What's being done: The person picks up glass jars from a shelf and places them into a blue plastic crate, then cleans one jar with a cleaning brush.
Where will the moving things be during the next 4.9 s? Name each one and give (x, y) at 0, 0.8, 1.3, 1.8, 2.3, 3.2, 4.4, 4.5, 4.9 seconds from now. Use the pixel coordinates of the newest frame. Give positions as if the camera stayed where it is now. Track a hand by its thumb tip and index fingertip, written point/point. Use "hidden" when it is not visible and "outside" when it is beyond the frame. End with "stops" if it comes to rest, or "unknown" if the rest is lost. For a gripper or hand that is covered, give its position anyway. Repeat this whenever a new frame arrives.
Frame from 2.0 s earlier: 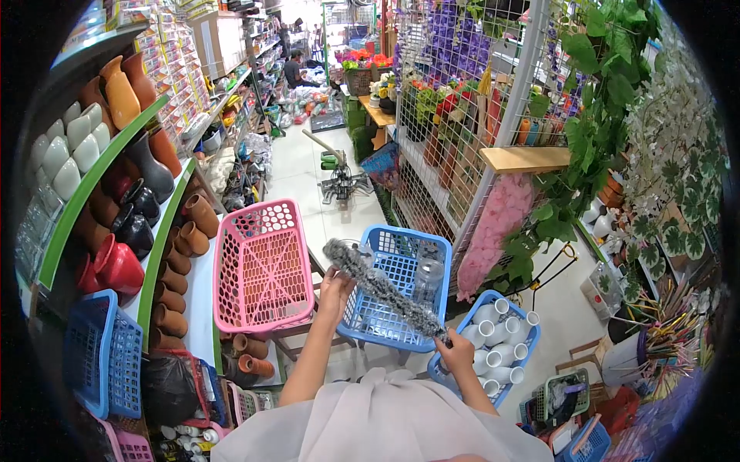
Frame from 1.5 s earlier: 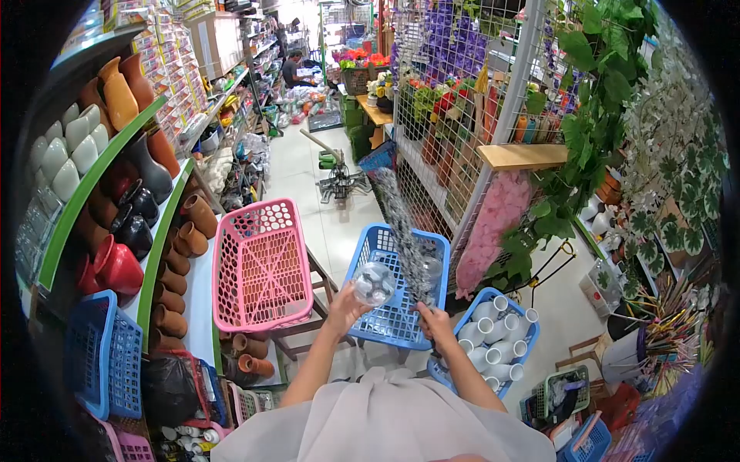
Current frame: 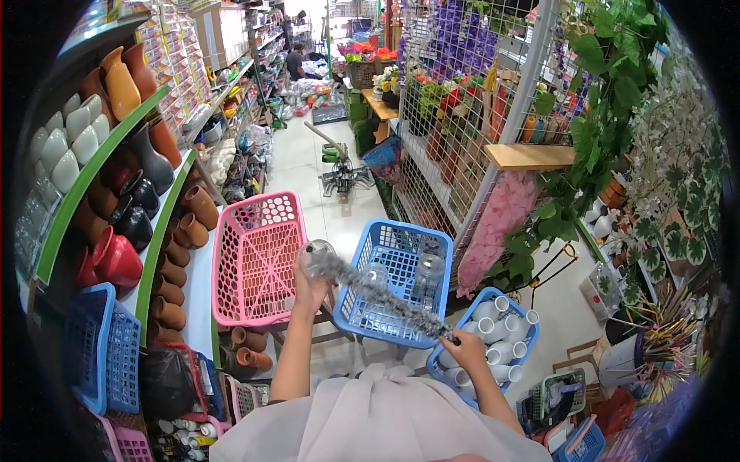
gray fluffy duster: (377, 296) (393, 273) (373, 280) (366, 313) (366, 313) (366, 313) (366, 313) (366, 313) (375, 284)
clear glass jar: (317, 259) (306, 277) (259, 318) (211, 413) outside hidden hidden hidden hidden
left hand: (297, 256)/(320, 246) (283, 273)/(300, 261) (242, 324)/(252, 308) (235, 427)/(184, 389) unknown
right hand: (440, 341)/(451, 338) (435, 322)/(447, 322) (410, 318)/(425, 306) (235, 412)/(214, 377) outside/(124, 458) unknown

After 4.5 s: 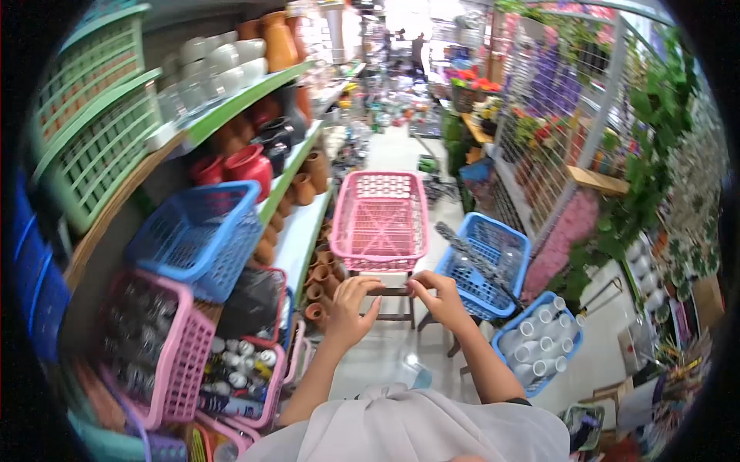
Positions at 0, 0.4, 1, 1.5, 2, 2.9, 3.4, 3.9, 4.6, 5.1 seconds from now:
gray fluffy duster: (476, 262) (474, 254) (513, 253) (541, 307) (514, 282) (504, 279) (524, 268) (514, 268) (496, 271) (499, 260)
clear glass jar: hidden hidden hidden (494, 288) (489, 257) (476, 234) (471, 236) (478, 239) (452, 226) (467, 234)
left hand: (377, 300)/(379, 287) (463, 275)/(464, 267) (492, 289)/(490, 279) (499, 295)/(491, 291) (483, 248)/(493, 253) (466, 221)/(479, 226) (470, 229)/(469, 228) (476, 242)/(475, 227) (443, 216)/(452, 220) (457, 220)/(465, 226)
right hand: (411, 286)/(410, 283) (501, 291)/(507, 287) (527, 305)/(532, 306) (529, 355)/(533, 359) (533, 327)/(536, 334) (534, 321)/(540, 324) (542, 315)/(547, 318) (540, 310)/(544, 316) (523, 317)/(529, 322) (523, 309)/(528, 312)

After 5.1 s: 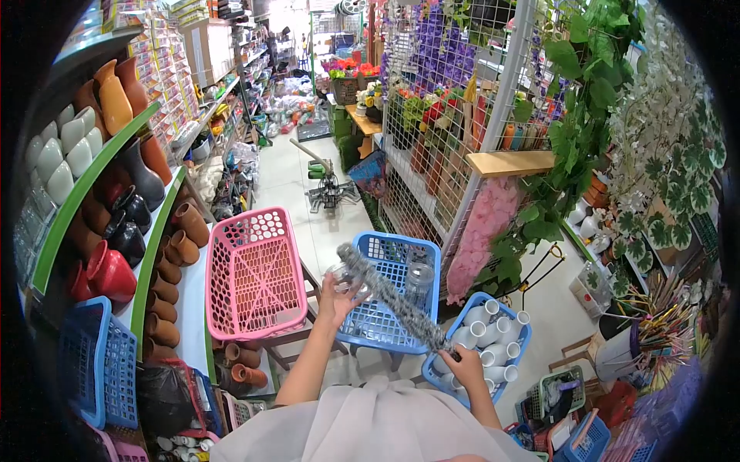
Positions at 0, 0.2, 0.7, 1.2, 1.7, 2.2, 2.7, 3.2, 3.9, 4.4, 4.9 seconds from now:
gray fluffy duster: (395, 300) (381, 311) (389, 297) (386, 275) (382, 299) stops
clear glass jar: (346, 281) (354, 281) (363, 286) (326, 294) (260, 338) (155, 444) hidden hidden hidden hidden hidden
left hand: (327, 271)/(343, 268) (327, 273)/(354, 270) (337, 274)/(371, 275) (305, 299)/(328, 289) (248, 357)/(256, 332) outside/(158, 459) unknown
right hand: (439, 356)/(448, 354) (436, 355)/(446, 351) (436, 350)/(446, 350) (418, 319)/(429, 319) (327, 344)/(333, 302) outside/(140, 411) unknown

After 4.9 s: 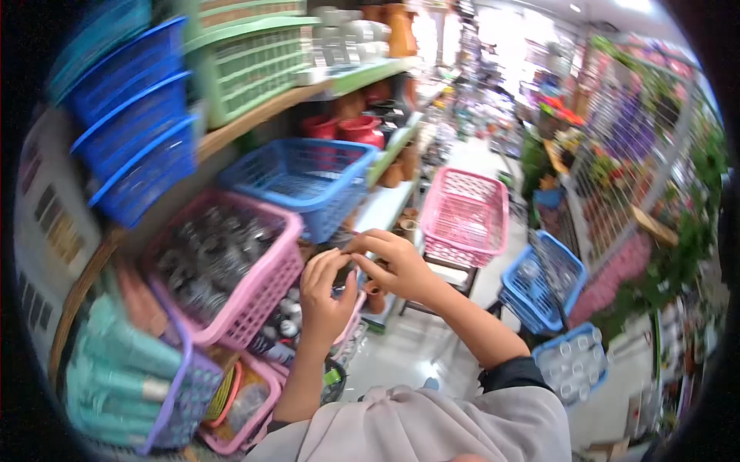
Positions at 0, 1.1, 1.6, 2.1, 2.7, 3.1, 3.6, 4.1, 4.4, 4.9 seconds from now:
gray fluffy duster: (549, 277) (558, 266) (592, 284) (597, 280) (594, 287) (596, 286) (592, 278) (595, 270) (610, 279) (619, 296)
clear glass jar: hidden hidden hidden hidden hidden (572, 270) (583, 253) (584, 246) (597, 255) (601, 272)
clear glass jar: hidden (563, 285) (563, 285) (549, 264) (557, 261) hidden hidden hidden hidden (549, 268)
left hand: (351, 274)/(348, 258) (545, 280)/(544, 280) (567, 279)/(552, 283) (554, 255)/(547, 259) (557, 265)/(556, 257) (573, 280)/(570, 262) (582, 266)/(586, 242) (584, 260)/(587, 233) (594, 269)/(599, 241) (600, 284)/(599, 261)
right hand: (358, 261)/(355, 252) (560, 308)/(566, 309) (578, 331)/(581, 335) (575, 321)/(576, 327) (569, 325)/(572, 332) (570, 324)/(573, 329) (578, 319)/(581, 328) (590, 320)/(592, 330) (600, 330)/(602, 341) (604, 350)/(604, 360)

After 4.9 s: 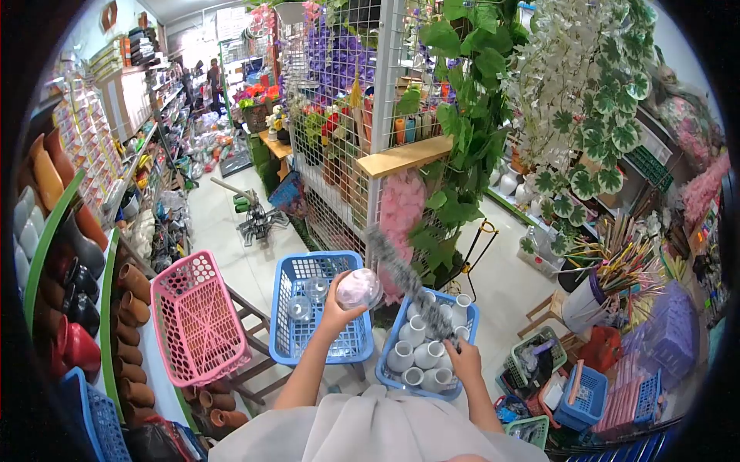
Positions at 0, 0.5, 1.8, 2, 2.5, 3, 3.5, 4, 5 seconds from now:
gray fluffy duster: (410, 284) (406, 317) (318, 339) (311, 330) (314, 335) (305, 305) (296, 330) (309, 336) (309, 336)
clear glass jar: (360, 289) (360, 313) (292, 336) (280, 341) (249, 346) (241, 371) (220, 422) outside hidden
left hand: (368, 309)/(348, 274) (360, 331)/(358, 299) (265, 340)/(291, 325) (255, 343)/(273, 326) (223, 343)/(238, 326) (218, 372)/(228, 357) (205, 426)/(202, 409) outside unknown
right hand: (441, 347)/(453, 349) (453, 371)/(460, 369) (386, 372)/(394, 361) (377, 371)/(382, 359) (379, 363)/(391, 354) (347, 339)/(356, 331) (315, 360)/(317, 345) outside unknown

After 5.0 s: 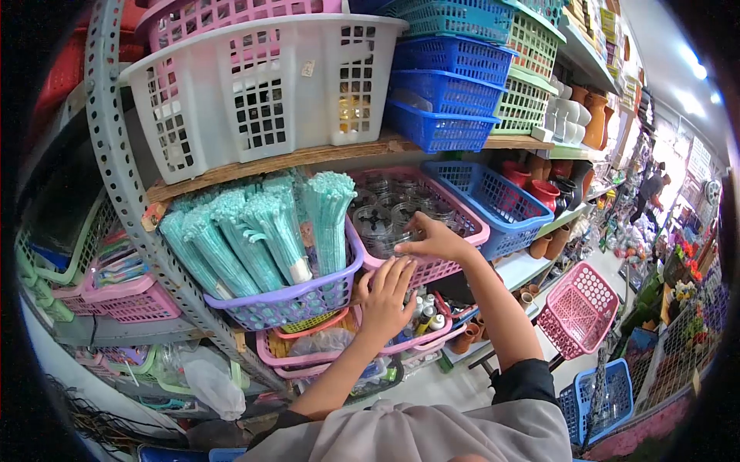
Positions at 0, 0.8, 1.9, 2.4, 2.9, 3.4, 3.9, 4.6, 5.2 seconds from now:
gray fluffy duster: (598, 398) (598, 398) (598, 398) (598, 398) (598, 398) (598, 398) (598, 398) (595, 388) (614, 443)
clear glass jar: (408, 230) (406, 227) (406, 224) (399, 231) (393, 235) hidden hidden hidden hidden
left hand: (414, 293)/(412, 264) (420, 293)/(417, 268) (420, 290)/(413, 272) (416, 293)/(411, 276) (417, 293)/(411, 280) (441, 290)/(440, 278) (575, 357)/(582, 349) (597, 400)/(599, 397) (601, 418)/(611, 409)
right hand: (400, 251)/(411, 229) (400, 254)/(404, 225) (394, 255)/(397, 226) (387, 245)/(392, 231) (386, 263)/(383, 227) (458, 241)/(459, 229) (588, 360)/(587, 363) (586, 425)/(592, 425) outside

